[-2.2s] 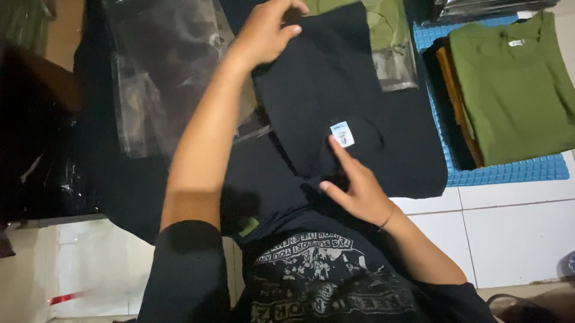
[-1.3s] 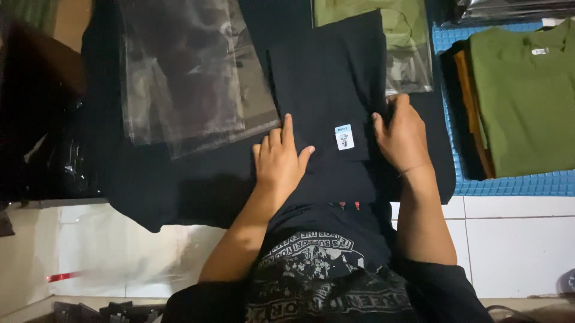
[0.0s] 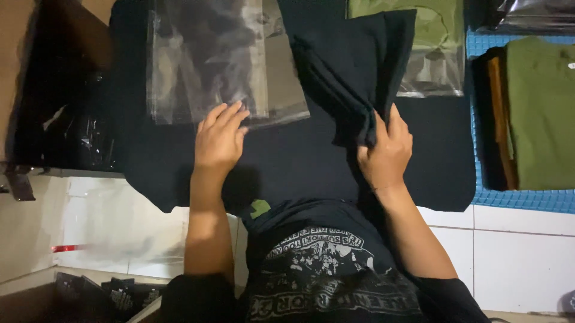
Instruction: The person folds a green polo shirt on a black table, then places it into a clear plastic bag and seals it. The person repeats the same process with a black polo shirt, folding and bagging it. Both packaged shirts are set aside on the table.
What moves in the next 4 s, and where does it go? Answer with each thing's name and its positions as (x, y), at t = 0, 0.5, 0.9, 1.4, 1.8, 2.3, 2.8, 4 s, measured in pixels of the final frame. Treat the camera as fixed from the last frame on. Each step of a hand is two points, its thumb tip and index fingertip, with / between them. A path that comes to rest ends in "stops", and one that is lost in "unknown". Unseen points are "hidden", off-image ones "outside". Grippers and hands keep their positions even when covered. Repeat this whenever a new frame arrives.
folded black shirt: (357, 74) (364, 74) (380, 89) (351, 179) (326, 125) (327, 108) (327, 95) (306, 121)
clear plastic bag: (241, 54) (235, 42) (257, 44) (275, 39) (278, 35) (278, 33) (297, 38) (273, 99)
left hand: (245, 130)/(245, 113) (237, 98)/(227, 86) (255, 100)/(226, 72) (247, 94)/(261, 78) (255, 92)/(267, 85) (279, 95)/(289, 91) (280, 105)/(292, 95) (225, 105)/(257, 80)
right hand: (369, 128)/(371, 113) (381, 128)/(380, 113) (405, 153)/(416, 127) (438, 213)/(414, 185) (384, 167)/(377, 140) (368, 182)/(362, 132) (371, 153)/(370, 132) (360, 184)/(354, 156)

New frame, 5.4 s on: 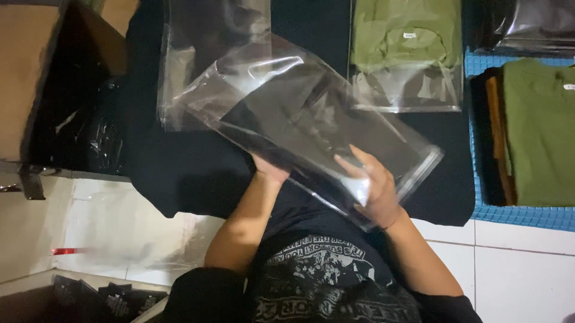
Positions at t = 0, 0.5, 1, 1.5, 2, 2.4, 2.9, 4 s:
folded black shirt: (310, 135) (312, 112) (313, 98) (308, 92) (314, 95) (312, 97) (314, 94) (316, 93)
clear plastic bag: (310, 133) (330, 124) (324, 108) (320, 102) (326, 106) stops
left hand: (239, 120)/(267, 105) (243, 118)/(270, 105) (257, 95)/(281, 105) (232, 110)/(214, 92) (232, 79)/(237, 68) (236, 86)/(241, 71) (232, 87)/(239, 71) (244, 91)/(244, 70)
right hand: (350, 205)/(345, 156) (339, 175)/(339, 131) (334, 142)/(331, 100) (333, 125)/(331, 91) (323, 147)/(302, 135) (288, 144)/(278, 103) (268, 122)/(250, 100) (276, 89)/(290, 41)

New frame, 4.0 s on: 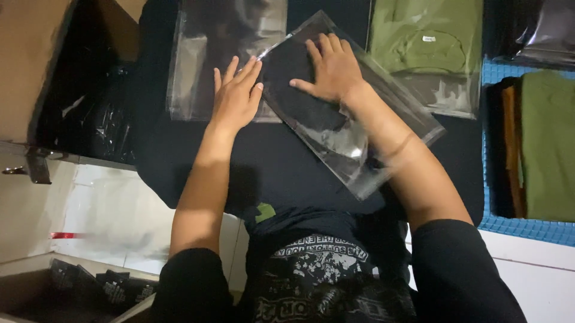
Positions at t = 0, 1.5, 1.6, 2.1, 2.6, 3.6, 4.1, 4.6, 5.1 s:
folded black shirt: (331, 90) (335, 91) (335, 91) (326, 91) (321, 83) (318, 77) (318, 76) (325, 74) (441, 19)
clear plastic bag: (343, 103) (346, 103) (346, 103) (335, 102) (326, 99) (324, 94) (323, 95) (327, 90) (434, 41)
left hand: (259, 83)/(260, 62) (280, 93)/(276, 66) (280, 94)/(277, 67) (287, 100)/(282, 73) (289, 108)/(277, 77) (315, 190)/(302, 144) (278, 109)/(259, 100) (285, 94)/(277, 78) (390, 16)/outside
right hand: (291, 83)/(308, 34) (352, 157)/(354, 130) (343, 165)/(340, 130) (331, 166)/(343, 119) (321, 179)/(326, 137) (340, 180)/(332, 153) (374, 86)/(386, 85) (367, 80)/(380, 76) unknown

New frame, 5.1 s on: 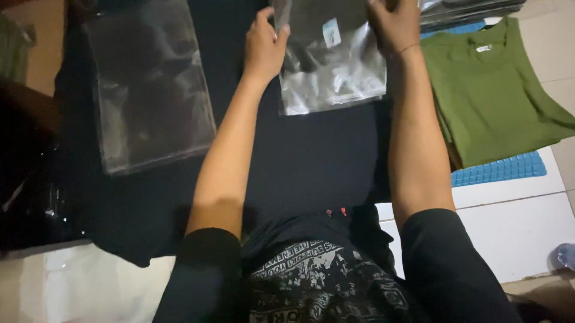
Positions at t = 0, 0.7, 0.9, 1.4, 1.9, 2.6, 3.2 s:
left hand: (283, 27)/(271, 11) (287, 33)/(274, 20) (281, 32)/(270, 23) (283, 38)/(274, 23) (283, 33)/(270, 14) (319, 52)/(320, 22) (424, 152)/(431, 149)

